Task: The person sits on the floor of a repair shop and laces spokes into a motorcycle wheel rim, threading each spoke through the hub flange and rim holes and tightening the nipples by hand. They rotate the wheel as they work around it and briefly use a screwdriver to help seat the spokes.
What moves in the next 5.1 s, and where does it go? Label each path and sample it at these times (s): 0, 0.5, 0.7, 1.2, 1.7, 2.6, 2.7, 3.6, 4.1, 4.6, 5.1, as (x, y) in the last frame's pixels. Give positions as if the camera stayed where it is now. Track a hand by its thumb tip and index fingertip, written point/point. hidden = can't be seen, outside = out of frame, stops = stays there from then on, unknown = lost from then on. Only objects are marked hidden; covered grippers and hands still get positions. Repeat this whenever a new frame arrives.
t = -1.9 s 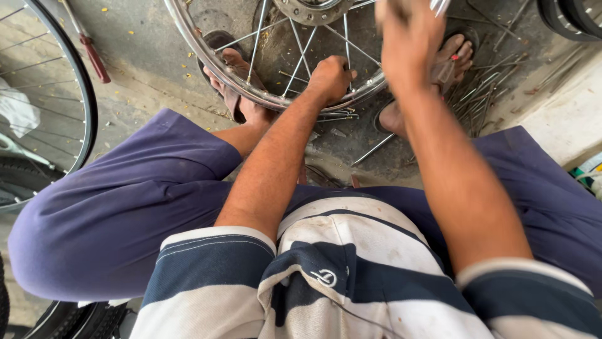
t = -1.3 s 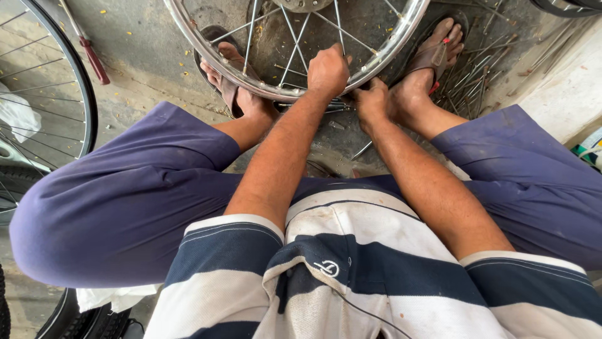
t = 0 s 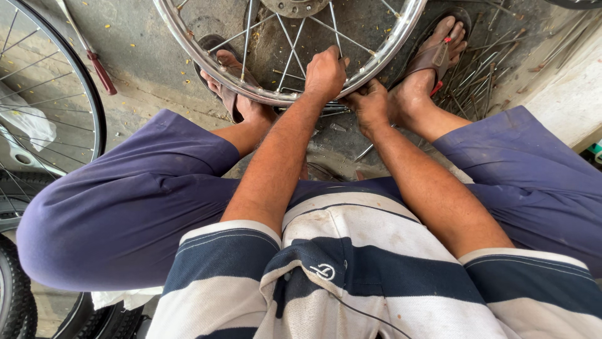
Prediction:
chrome motorcycle wheel with hub: (292, 21) (294, 7) (293, 1) outside outside outside outside outside outside outside outside
left hand: (347, 59)/(338, 61) (350, 74)/(339, 59) (351, 71)/(337, 60) (348, 72)/(332, 60) (343, 73)/(332, 53) (348, 72)/(334, 57) (349, 70)/(331, 57) (346, 61)/(333, 55) (352, 29)/(358, 18) (349, 37)/(362, 30) (353, 35)/(363, 30)
right hand: (345, 91)/(350, 82) (349, 87)/(346, 88) (343, 94)/(349, 84) (370, 90)/(380, 81) (353, 78)/(365, 71) (400, 52)/(404, 43) (399, 52)/(403, 43) (398, 52)/(403, 44) (397, 52)/(401, 42) (389, 50)/(391, 44) (392, 49)/(393, 40)

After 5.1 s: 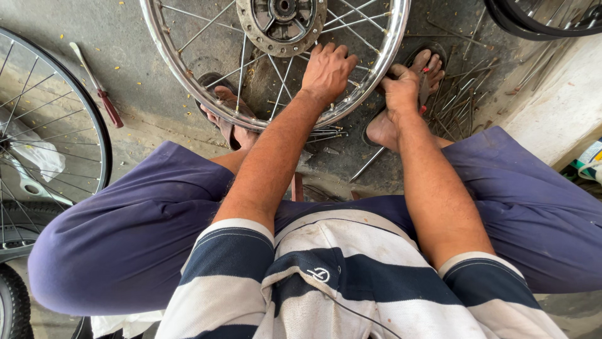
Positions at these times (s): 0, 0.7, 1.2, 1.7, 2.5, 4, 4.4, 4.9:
chrome motorcycle wheel with hub: (278, 26) (278, 27) (277, 28) (278, 23) (276, 23) (283, 28) (282, 8) outside
left hand: (341, 65)/(350, 60) (339, 68)/(350, 62) (365, 70)/(364, 64) (368, 67)/(362, 66) (366, 64)/(361, 65) (371, 65)/(366, 65) (369, 64)/(363, 47) (383, 38)/(372, 39)
right hand: (377, 75)/(378, 68) (383, 78)/(381, 64) (380, 82)/(384, 63) (377, 84)/(382, 61) (377, 86)/(382, 61) (376, 84)/(385, 60) (377, 75)/(382, 53) (372, 35)/(374, 22)

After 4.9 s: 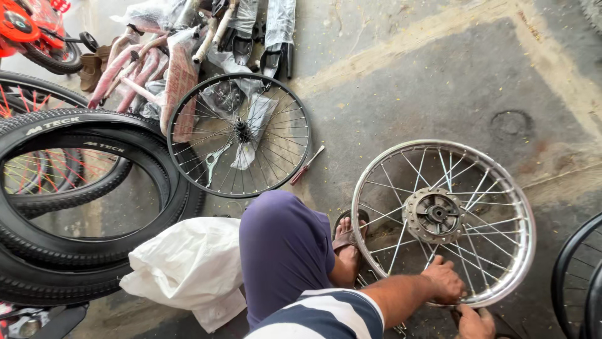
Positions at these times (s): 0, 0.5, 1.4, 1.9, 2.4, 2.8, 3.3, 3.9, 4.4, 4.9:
chrome motorcycle wheel with hub: (440, 221) (441, 222) (430, 224) (430, 224) (430, 224) (430, 224) (430, 224) (431, 213) (429, 248) (421, 262)
silver metal spoke: hidden hidden hidden (457, 285) (436, 248) (407, 247) (428, 264) (498, 329) (460, 292) (427, 259)
left hand: (468, 299)/(457, 293) (465, 285)/(466, 273) (453, 290)/(451, 274) (442, 287)/(447, 286) (444, 251)/(452, 245) (417, 247)/(421, 243) (409, 260)/(407, 256) (397, 287)/(404, 267) (402, 288)/(400, 286) (394, 313)/(392, 307)
right hand: (460, 291)/(465, 285) (405, 292)/(411, 283) (413, 305)/(416, 301) (464, 290)/(472, 283) (444, 274)/(437, 270) (412, 277)/(411, 273) (422, 286)/(433, 281) (481, 316)/(481, 317) (435, 289)/(445, 287) (436, 271)/(437, 261)

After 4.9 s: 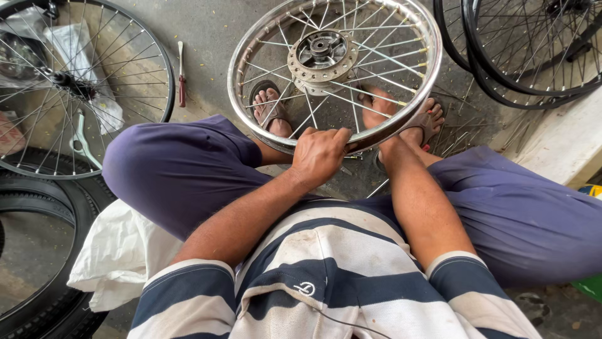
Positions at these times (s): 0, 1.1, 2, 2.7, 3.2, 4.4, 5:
chrome motorcycle wheel with hub: (331, 68) (328, 64) (335, 66) (335, 59) (316, 47) (316, 51) (313, 54)
silver metal spoke: (350, 88) (351, 87) (355, 72) (340, 56) (327, 42) (324, 52) (341, 59)
left hand: (347, 144)/(343, 140) (352, 150)/(347, 146) (350, 75)/(349, 72) unknown
right hand: (361, 92)/(358, 83) (359, 88)/(359, 82) (356, 80)/(353, 72) (425, 93)/(397, 99) (386, 96)/(371, 99) (384, 103)/(369, 107) (383, 102)/(369, 105)

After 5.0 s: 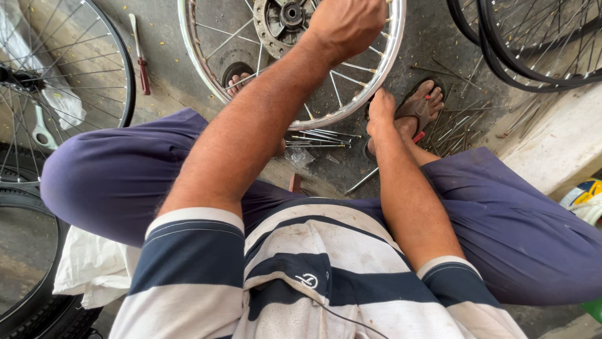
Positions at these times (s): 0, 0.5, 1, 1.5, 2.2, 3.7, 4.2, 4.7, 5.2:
chrome motorcycle wheel with hub: (292, 30) (293, 32) (289, 43) (290, 49) stops
silver metal spoke: (328, 28) (343, 33) (330, 53) (340, 62) stops
left hand: (370, 7)/(366, 12) (378, 72)/(369, 68) (347, 90)/(347, 78) (359, 88)/(348, 88) stops
right hand: (378, 77)/(363, 79) (378, 80)/(367, 81) (372, 90)/(364, 88) (368, 108)/(368, 105) (362, 112)/(364, 106) (363, 112)/(368, 107) stops

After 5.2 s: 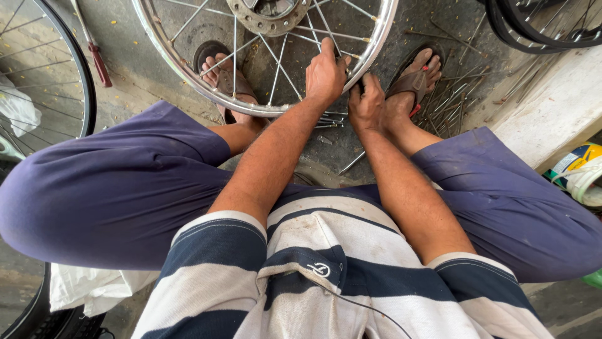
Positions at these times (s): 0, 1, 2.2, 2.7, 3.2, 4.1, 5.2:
chrome motorcycle wheel with hub: (266, 21) (266, 21) (267, 28) outside outside outside outside
silver metal spoke: (326, 30) (327, 30) (330, 33) (326, 24) (324, 44) stops
silver metal spoke: hidden hidden hidden hidden (389, 76) (371, 62) (412, 42)
left hand: (346, 57)/(332, 54) (346, 57)/(332, 54) (347, 55)/(333, 51) (348, 67)/(337, 58) (370, 81)/(365, 81) (363, 45)/(363, 43) (330, 76)/(330, 73)
right hand: (355, 83)/(359, 78) (355, 84)/(358, 80) (357, 77)/(358, 76) (333, 109)/(329, 104) (413, 77)/(410, 74) (376, 81)/(374, 69) (396, 61)/(395, 56)

